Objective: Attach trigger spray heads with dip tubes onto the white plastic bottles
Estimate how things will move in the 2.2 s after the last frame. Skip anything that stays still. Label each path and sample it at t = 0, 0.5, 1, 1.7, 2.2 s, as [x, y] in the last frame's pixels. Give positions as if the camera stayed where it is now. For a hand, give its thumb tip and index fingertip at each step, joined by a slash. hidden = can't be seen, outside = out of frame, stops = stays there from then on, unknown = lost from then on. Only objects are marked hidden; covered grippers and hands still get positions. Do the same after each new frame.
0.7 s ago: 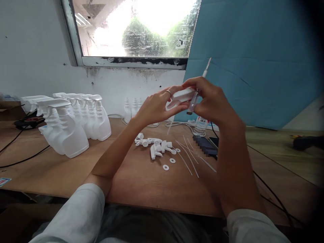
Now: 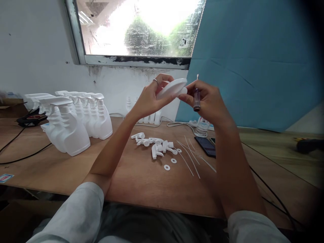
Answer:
white trigger spray head: [172, 88] [166, 89] [157, 94] [154, 101] [153, 97]
thin white dip tube: [202, 114] [229, 107] [200, 153] [188, 160] [188, 160]
clear-handled screwdriver: [197, 96] [195, 101] [194, 109] [196, 97] [183, 103]
left hand: [178, 96]/[175, 86] [179, 92]/[173, 90] [165, 83]/[161, 88] [161, 93]/[156, 95] [161, 93]/[155, 95]
right hand: [176, 97]/[185, 98] [171, 101]/[191, 105] [185, 110]/[189, 111] [177, 100]/[175, 99] [167, 102]/[169, 108]

